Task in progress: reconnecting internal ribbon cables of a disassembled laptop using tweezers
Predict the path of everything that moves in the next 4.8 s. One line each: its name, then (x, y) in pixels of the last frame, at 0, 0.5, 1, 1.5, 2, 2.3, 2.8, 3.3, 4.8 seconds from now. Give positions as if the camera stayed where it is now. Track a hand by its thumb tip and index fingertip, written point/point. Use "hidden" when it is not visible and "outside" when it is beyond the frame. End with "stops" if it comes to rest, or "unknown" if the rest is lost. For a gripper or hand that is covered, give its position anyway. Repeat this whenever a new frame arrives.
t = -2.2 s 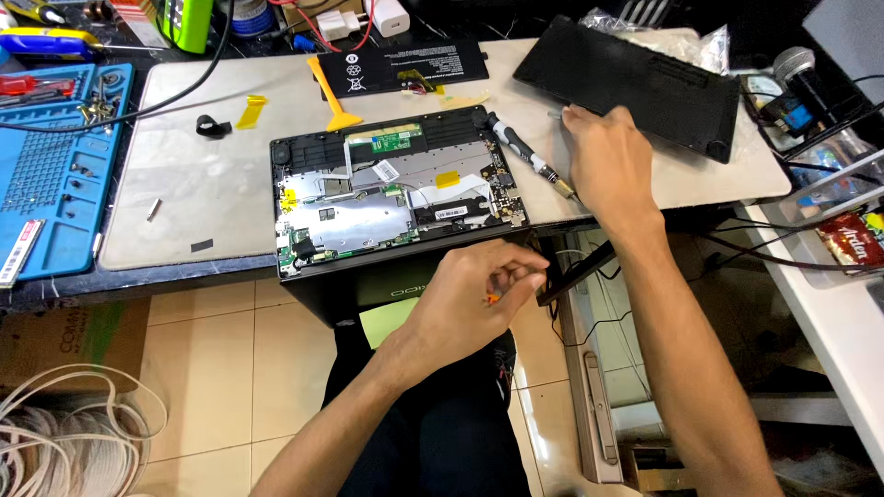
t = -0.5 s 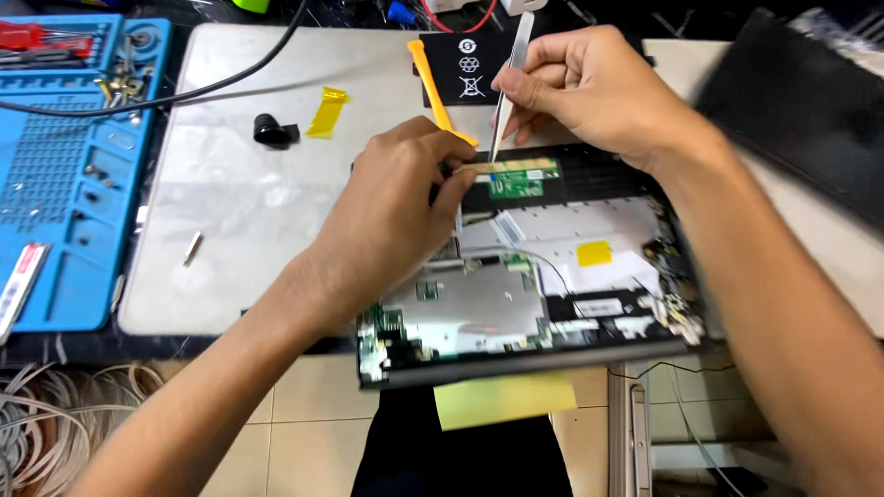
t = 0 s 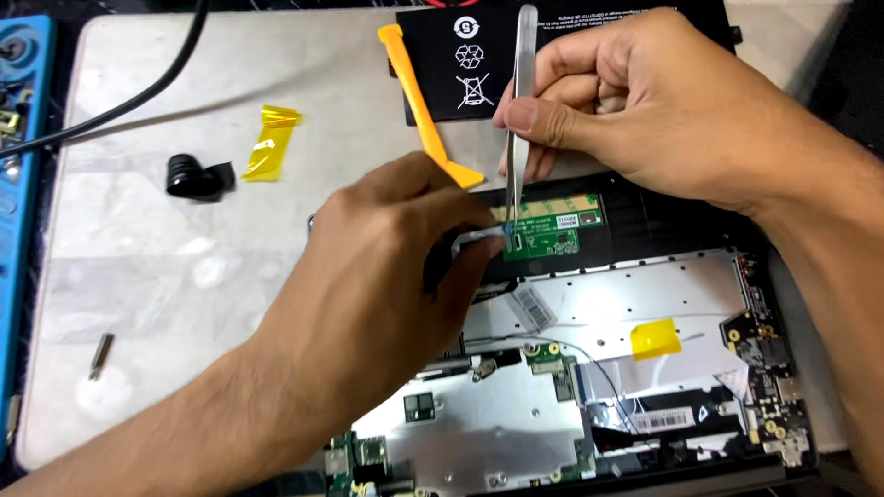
metal tweezers: (521, 110) (525, 109) (520, 125) (514, 131) stops
white ribbon cable with blue ends: (464, 242) (472, 238) (480, 235) (461, 304) (463, 302) (463, 302) (464, 302) (463, 307) (474, 255)
left hand: (489, 245)/(491, 229) (469, 238)/(475, 249) (489, 242)/(493, 226) (489, 246)/(496, 226) (495, 247)/(496, 232) (495, 247)/(496, 233) (492, 248)/(496, 231) (492, 250)/(492, 231) (481, 255)/(487, 250)
right hand: (492, 119)/(519, 143) (507, 111)/(505, 127) (502, 128)/(501, 135) (491, 137)/(520, 156) (492, 137)/(527, 160) (491, 135)/(529, 162) (487, 133)/(522, 161) (484, 133)/(518, 167) (493, 132)/(534, 163)

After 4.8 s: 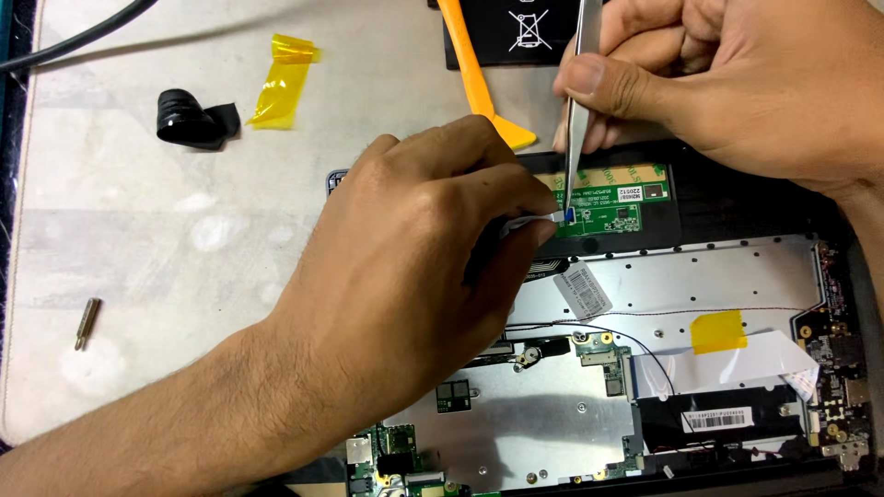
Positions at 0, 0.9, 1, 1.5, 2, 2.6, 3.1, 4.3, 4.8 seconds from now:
metal tweezers: (581, 83) (580, 85) (580, 85) (581, 85) (583, 84) (581, 85) (585, 81) (559, 132) (487, 223)
white ribbon cable with blue ends: (522, 222) (526, 218) (528, 218) (532, 219) (557, 218) hidden hidden (485, 312) (431, 315)
left hand: (539, 222)/(546, 216) (542, 224)/(536, 205) (542, 226)/(537, 206) (543, 219)/(534, 218) (545, 216)/(532, 220) (548, 210)/(529, 225) (556, 210)/(545, 222) (403, 251)/(420, 247) (380, 243)/(396, 243)
right hand: (553, 76)/(598, 117) (556, 72)/(598, 106) (555, 73)/(597, 107) (555, 76)/(588, 110) (556, 77)/(587, 115) (553, 76)/(586, 111) (558, 69)/(583, 108) (471, 243)/(583, 215) (444, 309)/(514, 272)

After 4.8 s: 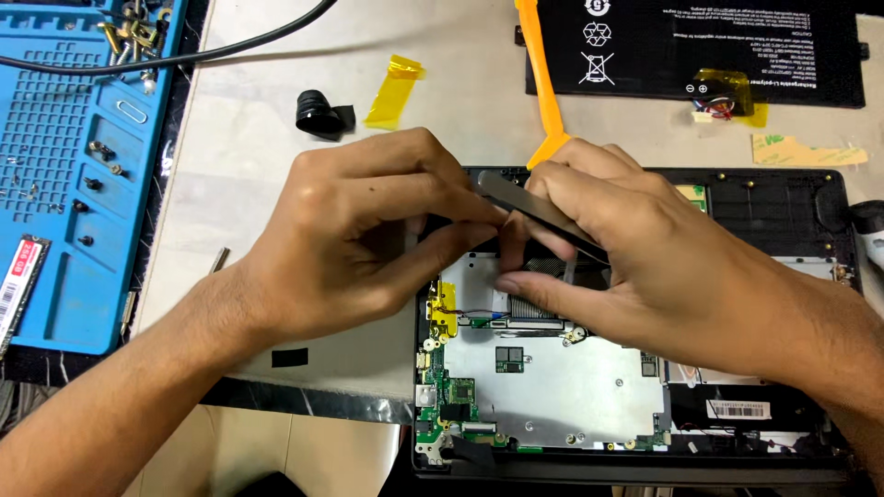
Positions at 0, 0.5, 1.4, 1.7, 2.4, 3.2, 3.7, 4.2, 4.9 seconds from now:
metal tweezers: (555, 221) (553, 224) (576, 204) (563, 215) (544, 219) (530, 213) (526, 212) (522, 213) (518, 215)
white ribbon cable with blue ends: (500, 293) (498, 292) (501, 294) (493, 298) (510, 291) (521, 288) stops
left hand: (483, 220)/(497, 220) (488, 229)/(503, 228) (470, 314)/(486, 311) (467, 318)/(487, 319) (461, 311)/(478, 313) (470, 310)/(479, 313) stops
right hand: (508, 291)/(576, 261) (505, 290)/(577, 266) (520, 293)/(602, 251) (506, 300)/(523, 283) (495, 313)/(577, 265) (501, 306)/(542, 289) (497, 309)/(529, 290) (498, 304)/(548, 273) (507, 310)/(532, 283)

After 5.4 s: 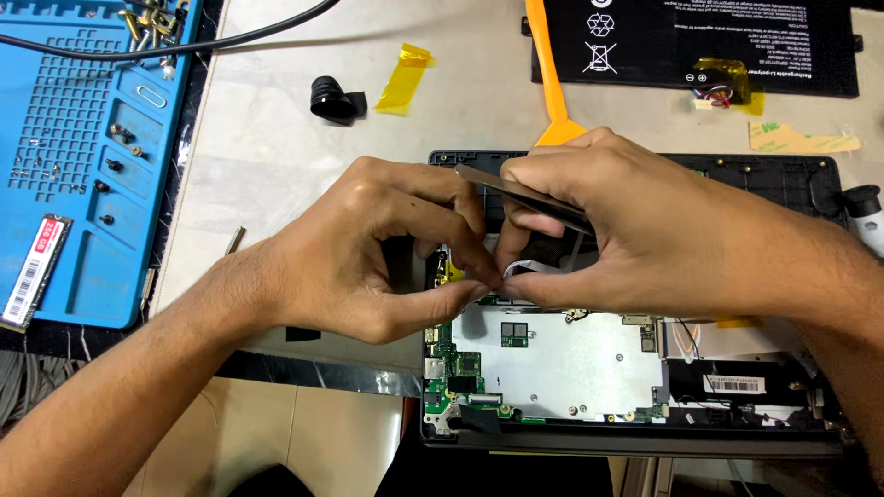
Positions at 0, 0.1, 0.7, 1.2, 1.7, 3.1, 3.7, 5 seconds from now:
metal tweezers: (532, 199) (532, 198) (548, 178) (544, 178) (542, 175) (542, 181) (531, 198) (549, 177)
white ribbon cable with blue ends: (526, 265) (526, 266) (510, 278) (511, 276) (511, 283) (512, 288) (531, 264) (516, 282)
left hand: (483, 282)/(496, 287) (480, 280)/(498, 289) (480, 310)/(507, 297) (493, 398)/(510, 303) (501, 349)/(509, 308) (511, 341)/(499, 295) (513, 344)/(508, 295) (528, 380)/(513, 317)
right hand: (506, 292)/(556, 256) (511, 288)/(549, 261) (501, 265)/(574, 230) (513, 258)/(550, 249) (505, 268)/(569, 233) (513, 281)/(537, 257) (501, 290)/(543, 262) (515, 263)/(584, 220)

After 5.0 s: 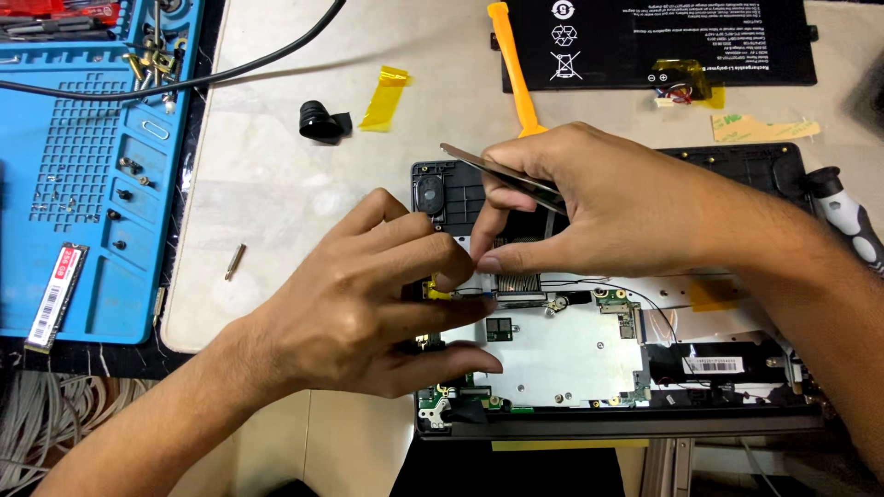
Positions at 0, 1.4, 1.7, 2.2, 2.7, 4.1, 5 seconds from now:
metal tweezers: (511, 179) (515, 172) (520, 160) (549, 248) (554, 270) (540, 272) (539, 267)
white ribbon cable with blue ends: (486, 277) (485, 264) (511, 260) (481, 284) (492, 279) (475, 284) (478, 285)
left hand: (500, 367)/(485, 310) (499, 356)/(483, 280) (495, 359)/(478, 278) (449, 304)/(476, 294) (453, 312)/(477, 307) (437, 313)/(472, 293) (443, 315)/(472, 301)
right hand: (487, 261)/(544, 217) (465, 253)/(543, 209) (464, 242)/(543, 200) (498, 321)/(523, 303) (490, 316)/(570, 333) (486, 311)/(561, 330) (485, 311)/(557, 323)

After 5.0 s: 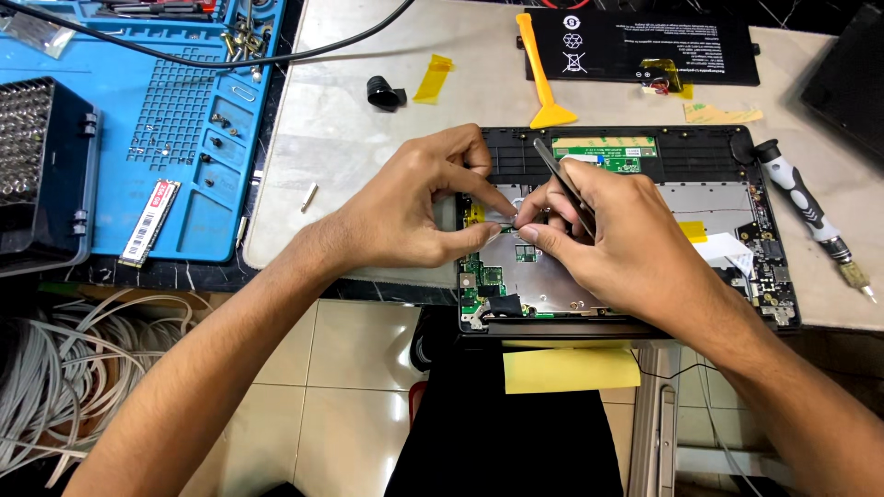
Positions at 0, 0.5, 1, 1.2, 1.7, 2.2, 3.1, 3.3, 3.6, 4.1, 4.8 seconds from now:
metal tweezers: (568, 188) (568, 183) (575, 172) (571, 168) (565, 156) (627, 123) (708, 105) (721, 105) (701, 105) (642, 95) (642, 99)
white ribbon cable with blue ends: (521, 203) (519, 201) (527, 201) (527, 201) (530, 203) (554, 208) (571, 208) (581, 205) (583, 205) (577, 195) (573, 162)
left hand: (494, 226)/(516, 215) (491, 226)/(517, 214) (493, 228)/(515, 215) (491, 226)/(514, 215) (495, 228)/(519, 213) (491, 229)/(512, 224) (524, 237)/(516, 242) (527, 249)/(533, 231) (529, 247)/(535, 234) (593, 148)/(605, 138) (591, 160)/(597, 150)
right hand: (522, 230)/(582, 227) (525, 229)/(581, 221) (520, 229)/(580, 216) (521, 227)/(577, 209) (519, 229)/(573, 191) (551, 181)/(628, 171) (637, 147)/(714, 145) (649, 147)/(721, 151) (640, 150)/(708, 145) (602, 125)/(667, 131) (600, 126)/(658, 131)

